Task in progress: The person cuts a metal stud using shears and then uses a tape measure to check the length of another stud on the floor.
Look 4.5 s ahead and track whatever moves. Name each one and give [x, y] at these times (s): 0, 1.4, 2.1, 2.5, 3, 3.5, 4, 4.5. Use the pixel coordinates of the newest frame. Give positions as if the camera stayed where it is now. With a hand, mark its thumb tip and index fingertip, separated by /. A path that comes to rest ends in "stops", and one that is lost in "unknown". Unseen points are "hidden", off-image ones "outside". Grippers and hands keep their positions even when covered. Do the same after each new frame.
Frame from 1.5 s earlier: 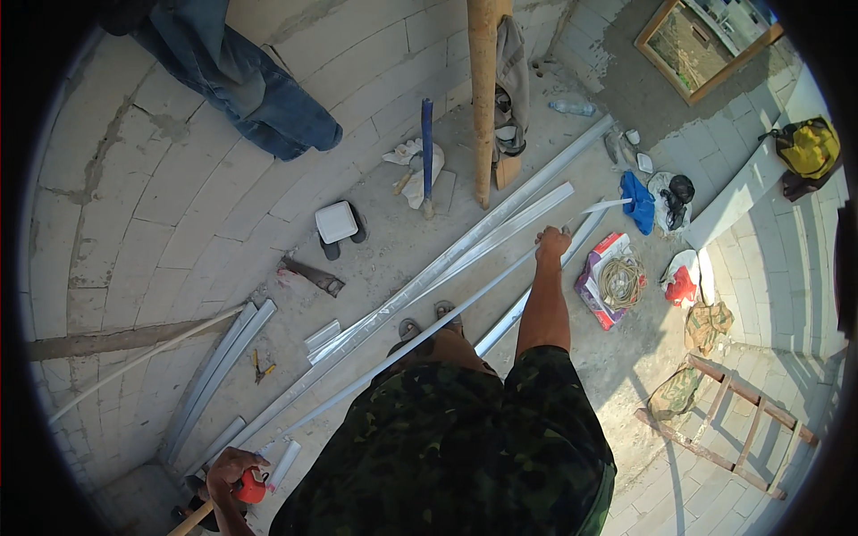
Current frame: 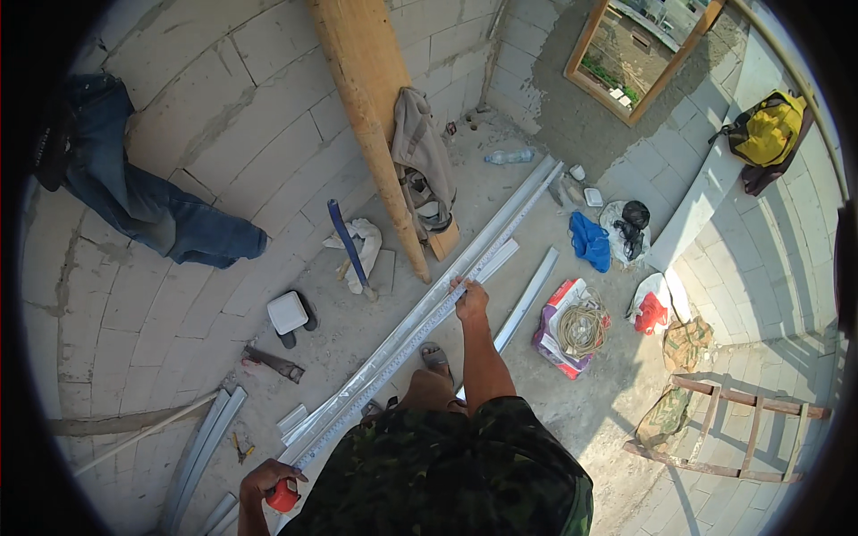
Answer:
red tape measure: [282, 494] [374, 384] [403, 381] [357, 452] [287, 529] outside outside outside
left hand: [296, 473]/[301, 479] [401, 343]/[402, 354] [406, 358]/[403, 371] [349, 442]/[346, 455] [274, 530]/[278, 533] outside outside [207, 532]/[213, 534]
right hand: [468, 281]/[463, 277] [454, 275]/[454, 272] [460, 273]/[452, 281] [453, 279]/[444, 290] [393, 360]/[387, 368] [357, 392]/[366, 392] [316, 410]/[326, 418] [275, 469]/[301, 471]

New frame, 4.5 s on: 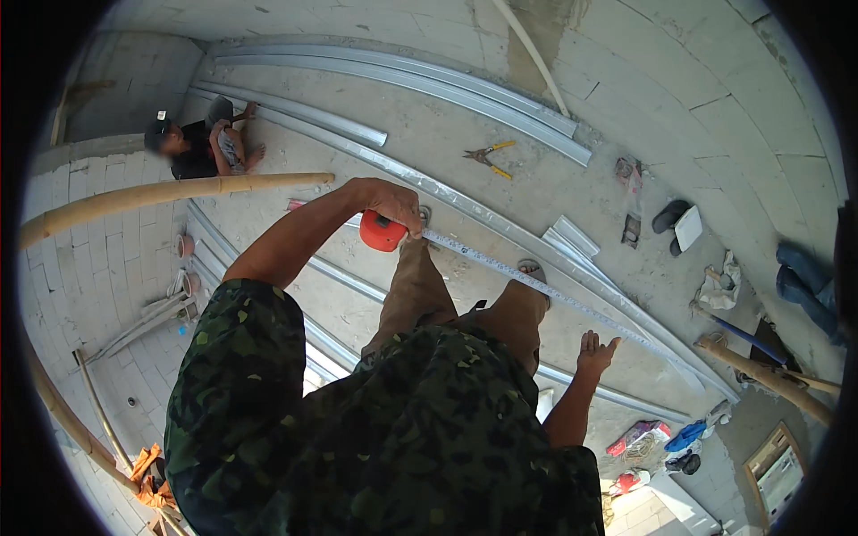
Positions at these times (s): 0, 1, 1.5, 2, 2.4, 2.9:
red tape measure: [382, 230] [364, 205] [350, 198] [356, 190] [346, 190] [352, 161]
left hand: [413, 237]/[406, 238] [389, 203]/[380, 206] [374, 197]/[366, 201] [379, 190]/[371, 193] [374, 186]/[365, 190] [382, 160]/[368, 164]
right hand: [621, 339]/[601, 344] [476, 330]/[479, 333] [466, 370]/[467, 372] [456, 352]/[458, 354] [494, 327]/[494, 328] [479, 338]/[478, 340]

